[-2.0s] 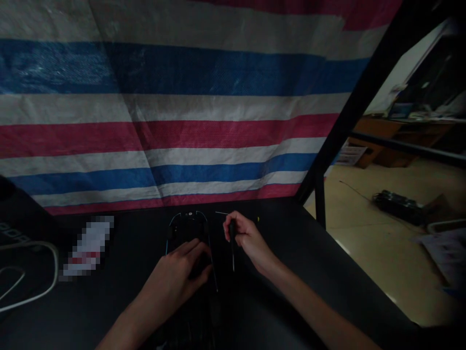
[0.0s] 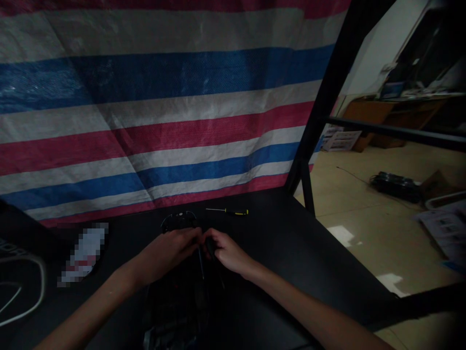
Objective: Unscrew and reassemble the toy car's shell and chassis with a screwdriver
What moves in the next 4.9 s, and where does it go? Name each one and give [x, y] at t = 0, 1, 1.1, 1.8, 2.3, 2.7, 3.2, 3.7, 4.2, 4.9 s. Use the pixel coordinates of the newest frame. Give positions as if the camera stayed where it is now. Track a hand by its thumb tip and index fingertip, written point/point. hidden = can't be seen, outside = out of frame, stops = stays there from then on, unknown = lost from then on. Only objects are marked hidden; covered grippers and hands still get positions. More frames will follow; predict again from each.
black-handled screwdriver: [214, 256] [222, 240] [228, 234] [235, 227] [227, 216] [170, 235] [150, 250] [142, 254] [142, 255] [151, 249]
blue toy car shell: [201, 265] [201, 265] [201, 265] [155, 270] [157, 280] [161, 282] [160, 285] [161, 285] [163, 291] [161, 286]
left hand: [199, 245]/[201, 249] [209, 244]/[207, 244] [218, 249]/[216, 249] [168, 223]/[169, 209] [163, 243]/[169, 221] [160, 246]/[162, 222] [156, 256]/[161, 222] [154, 260]/[161, 224] [157, 256]/[162, 225] [158, 255]/[163, 222]
right hand: [214, 257]/[202, 246] [229, 243]/[215, 227] [234, 237]/[221, 220] [240, 222]/[237, 209] [231, 208]/[235, 206] [166, 235]/[172, 232] [142, 253]/[143, 253] [131, 264]/[134, 261] [134, 260]/[131, 254] [145, 249]/[139, 248]

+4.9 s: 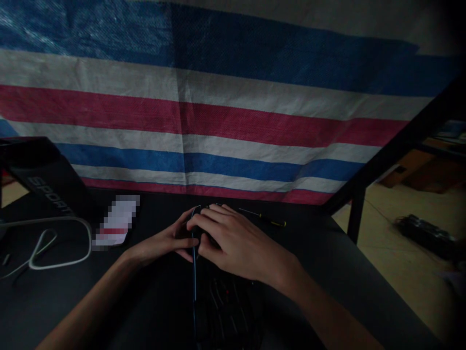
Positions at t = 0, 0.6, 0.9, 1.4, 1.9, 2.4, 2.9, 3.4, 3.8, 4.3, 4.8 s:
black-handled screwdriver: [206, 238] [209, 242] [209, 243] [207, 242] [209, 244] [212, 249] [212, 249] [212, 248] [213, 241] [212, 248] [210, 241]
left hand: [197, 243]/[199, 209] [196, 243]/[200, 211] [197, 243]/[199, 210] [197, 242]/[199, 211] [197, 243]/[201, 214] [199, 245]/[204, 216] [200, 245]/[205, 218] [198, 246]/[202, 211] [198, 244]/[204, 222] [197, 245]/[201, 215] [197, 244]/[201, 212]
right hand: [200, 237]/[192, 233] [201, 245]/[193, 239] [201, 244]/[194, 239] [199, 243]/[195, 238] [201, 247]/[196, 243] [202, 257]/[199, 249] [205, 254]/[196, 243] [203, 256]/[194, 244] [206, 251]/[198, 242] [203, 255]/[198, 246] [206, 245]/[196, 238]

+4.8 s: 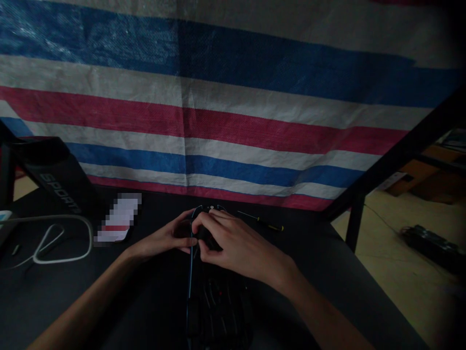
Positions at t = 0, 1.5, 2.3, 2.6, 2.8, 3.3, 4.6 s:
right hand: [202, 243]/[193, 236] [185, 245]/[187, 234] [193, 245]/[191, 240] [195, 242]/[191, 236] [197, 240]/[193, 233] [197, 243]/[189, 231] [198, 250]/[189, 242]

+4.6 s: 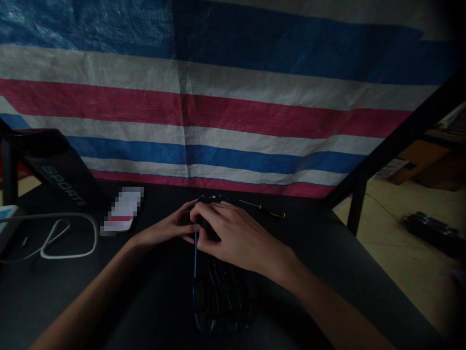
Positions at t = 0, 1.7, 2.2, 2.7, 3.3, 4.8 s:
right hand: [200, 234]/[192, 226] [190, 232]/[182, 222] [191, 228]/[184, 218] [194, 228]/[187, 222] [191, 228]/[185, 225] [190, 219]/[188, 219]

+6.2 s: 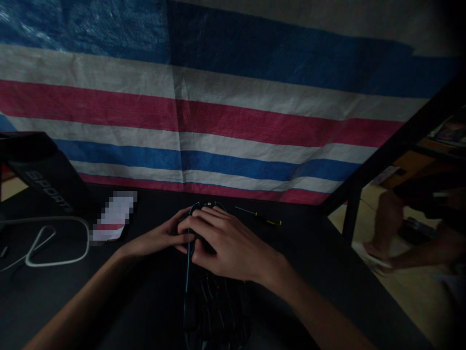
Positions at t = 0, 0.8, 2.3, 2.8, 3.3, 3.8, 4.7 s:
black-handled screwdriver: [203, 244] [200, 238] [205, 240] [198, 242] [199, 239] [196, 239] [195, 238]
right hand: [193, 245]/[182, 238] [190, 240]/[185, 238] [202, 242]/[193, 242] [207, 243]/[184, 252] [206, 250]/[180, 245] [199, 247]/[185, 243] [182, 221]/[174, 221]

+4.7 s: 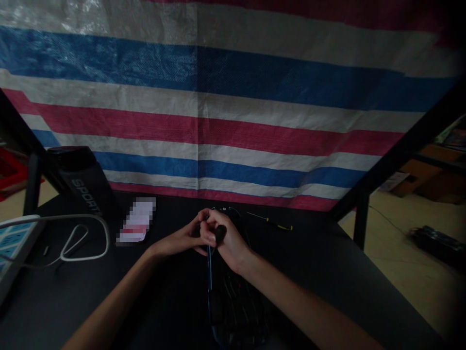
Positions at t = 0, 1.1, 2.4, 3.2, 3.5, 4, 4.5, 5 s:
black-handled screwdriver: [219, 235] [293, 232] hidden hidden hidden hidden hidden hidden
black toy car chassis: [232, 283] [232, 283] [234, 275] [236, 272] [234, 275] [236, 271] [285, 261] [288, 262]
blue toy car shell: [210, 272] [209, 267] [209, 269] [210, 265] [259, 332] [212, 274] [233, 275] [231, 272]
right hand: [207, 221]/[200, 220] [289, 202]/[279, 213] [205, 224]/[218, 203] [211, 216]/[223, 200] [207, 225]/[223, 198] [227, 245]/[233, 206] [279, 231]/[265, 230] [294, 239]/[284, 231]

